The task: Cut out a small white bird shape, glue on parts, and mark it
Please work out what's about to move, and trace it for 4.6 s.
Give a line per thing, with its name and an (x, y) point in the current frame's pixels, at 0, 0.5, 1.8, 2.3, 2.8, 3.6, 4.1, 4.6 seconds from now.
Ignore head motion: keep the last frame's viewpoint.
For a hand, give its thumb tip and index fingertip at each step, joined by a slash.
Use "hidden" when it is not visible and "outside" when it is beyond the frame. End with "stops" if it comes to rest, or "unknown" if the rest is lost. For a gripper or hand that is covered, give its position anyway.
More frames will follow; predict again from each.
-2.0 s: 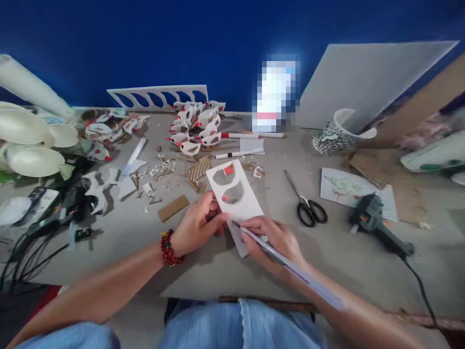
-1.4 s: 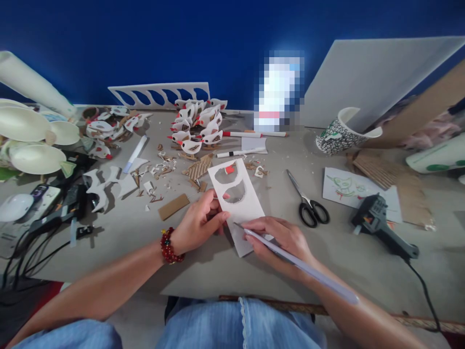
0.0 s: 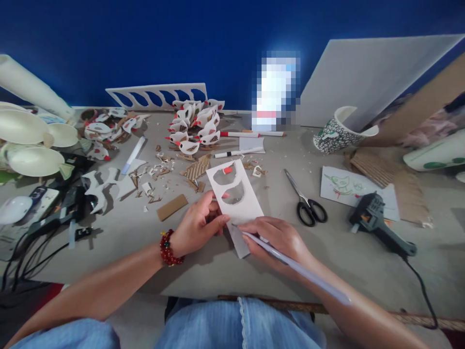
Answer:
long lavender craft knife: (294, 265) (292, 265) (296, 263) (291, 263) (291, 267) (307, 268) (298, 268) (295, 270)
right hand: (248, 236)/(240, 234) (247, 237)/(240, 234) (251, 238)/(243, 234) (247, 236)/(240, 233) (247, 236)/(240, 234) (257, 237)/(251, 234) (251, 239)/(243, 235) (250, 239)/(243, 235)

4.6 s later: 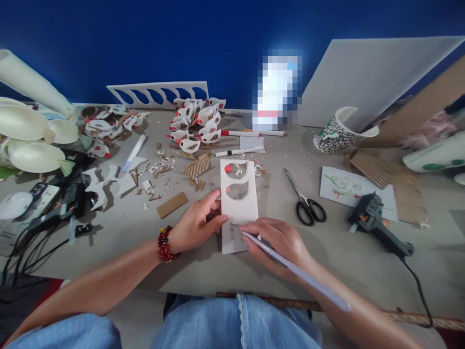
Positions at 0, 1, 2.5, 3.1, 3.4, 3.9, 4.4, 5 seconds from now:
long lavender craft knife: (294, 268) (300, 267) (296, 269) (296, 265) (293, 266) (289, 266) (288, 269) (307, 267)

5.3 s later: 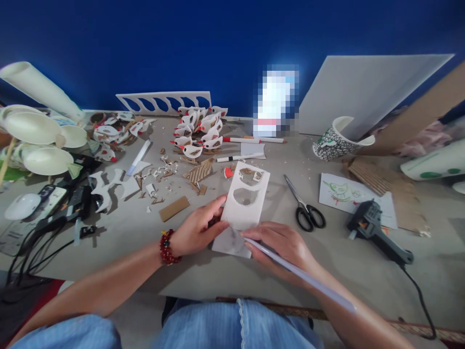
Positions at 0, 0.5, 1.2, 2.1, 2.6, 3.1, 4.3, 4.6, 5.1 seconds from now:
long lavender craft knife: (298, 272) (296, 273) (291, 273) (303, 271) (298, 271) (297, 268) (287, 269) (288, 272) (303, 268)

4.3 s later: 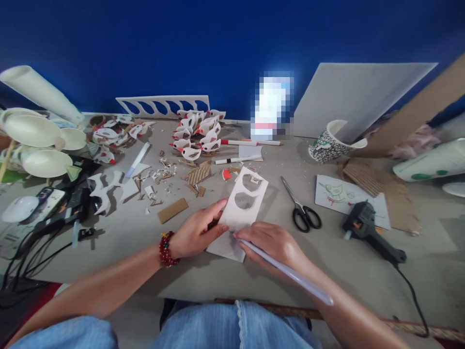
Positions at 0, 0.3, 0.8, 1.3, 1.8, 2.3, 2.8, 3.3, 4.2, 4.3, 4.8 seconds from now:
long lavender craft knife: (284, 269) (284, 271) (299, 267) (294, 266) (287, 266) (289, 274) (297, 269) (296, 268) (291, 270) (290, 270) (283, 272)

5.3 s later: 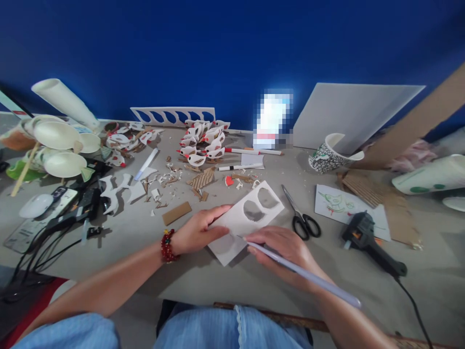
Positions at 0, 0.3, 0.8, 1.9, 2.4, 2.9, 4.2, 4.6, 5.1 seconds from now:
long lavender craft knife: (301, 271) (294, 273) (289, 273) (278, 275) (284, 279) (296, 274) (285, 275) (292, 277) (297, 273)
left hand: (230, 229)/(239, 208) (229, 230)/(237, 210) (230, 230)/(237, 211) (230, 234)/(237, 213) (233, 231)/(228, 226) (230, 224)/(230, 221) (233, 230)/(236, 222) (232, 229)/(235, 218) (231, 226)/(232, 213)
right hand: (255, 247)/(247, 243) (249, 251)/(241, 247) (247, 252)/(239, 248) (242, 250)/(234, 247) (251, 241)/(243, 238) (256, 243)/(248, 239) (248, 242)/(241, 238) (253, 244)/(246, 239) (256, 242)/(248, 238)

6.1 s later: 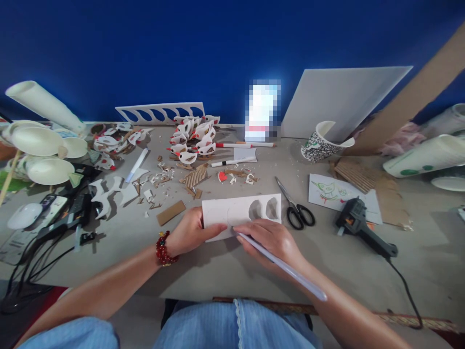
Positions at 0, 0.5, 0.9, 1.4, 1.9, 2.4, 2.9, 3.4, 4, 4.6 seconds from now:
long lavender craft knife: (280, 264) (292, 276) (290, 265) (288, 263) (289, 261) (288, 260) (291, 256) (288, 257) (282, 255) (279, 256)

